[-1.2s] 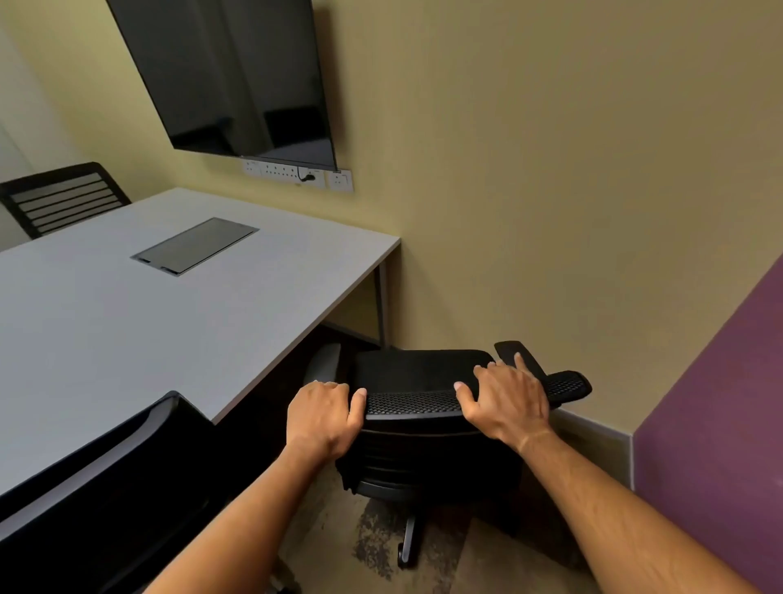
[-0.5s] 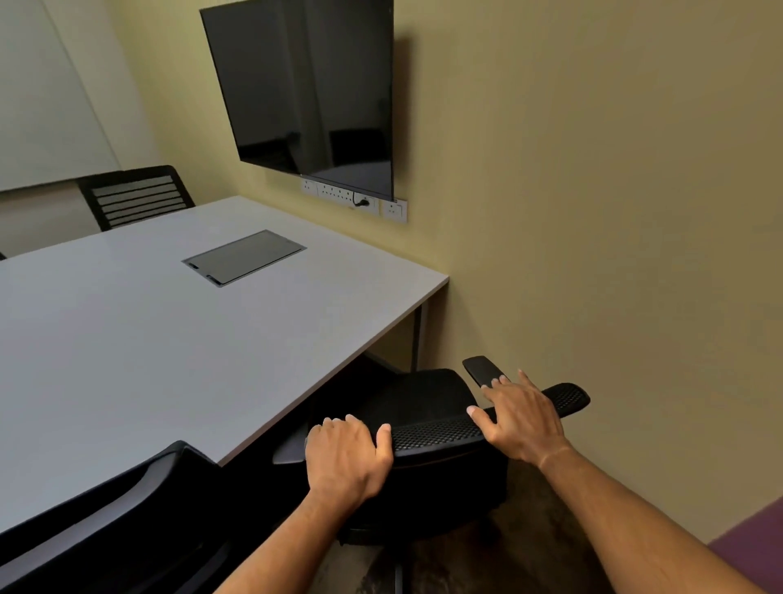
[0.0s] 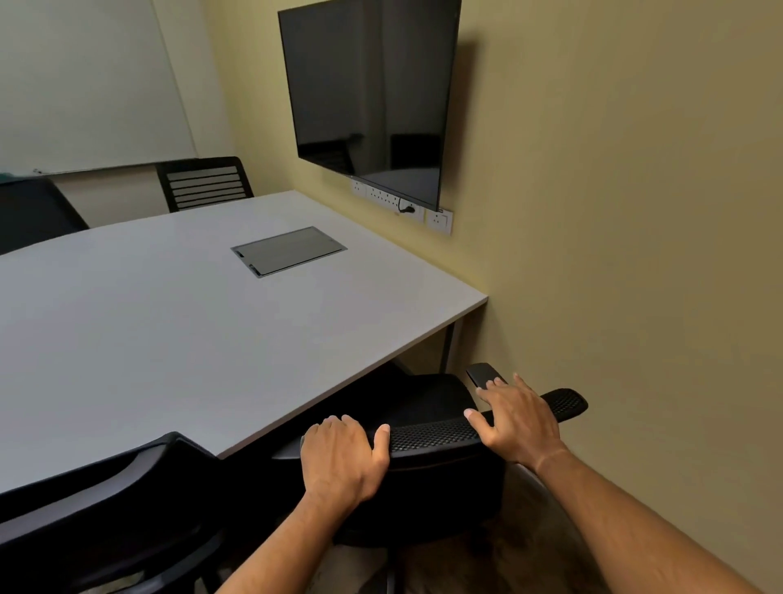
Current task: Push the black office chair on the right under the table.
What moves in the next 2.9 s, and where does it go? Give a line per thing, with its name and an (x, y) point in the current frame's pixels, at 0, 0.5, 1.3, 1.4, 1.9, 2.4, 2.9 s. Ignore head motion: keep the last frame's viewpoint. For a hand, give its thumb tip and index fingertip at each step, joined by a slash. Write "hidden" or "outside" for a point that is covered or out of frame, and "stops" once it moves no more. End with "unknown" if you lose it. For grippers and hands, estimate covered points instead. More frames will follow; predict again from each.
black mesh-back office chair: (422, 469) (476, 425) (461, 374) (460, 368) (466, 344) (464, 337) (455, 332)
left hand: (385, 421)/(353, 445) (438, 393)/(409, 420) (428, 344)/(386, 346) (431, 339)/(386, 335) (436, 319)/(392, 316) (428, 309)/(385, 300) (417, 302)/(377, 292)
right hand: (469, 412)/(481, 392) (496, 369)/(497, 356) (474, 325)/(474, 313) (473, 320)/(472, 307) (468, 301)/(462, 285) (464, 294)/(455, 275) (454, 289)/(447, 273)

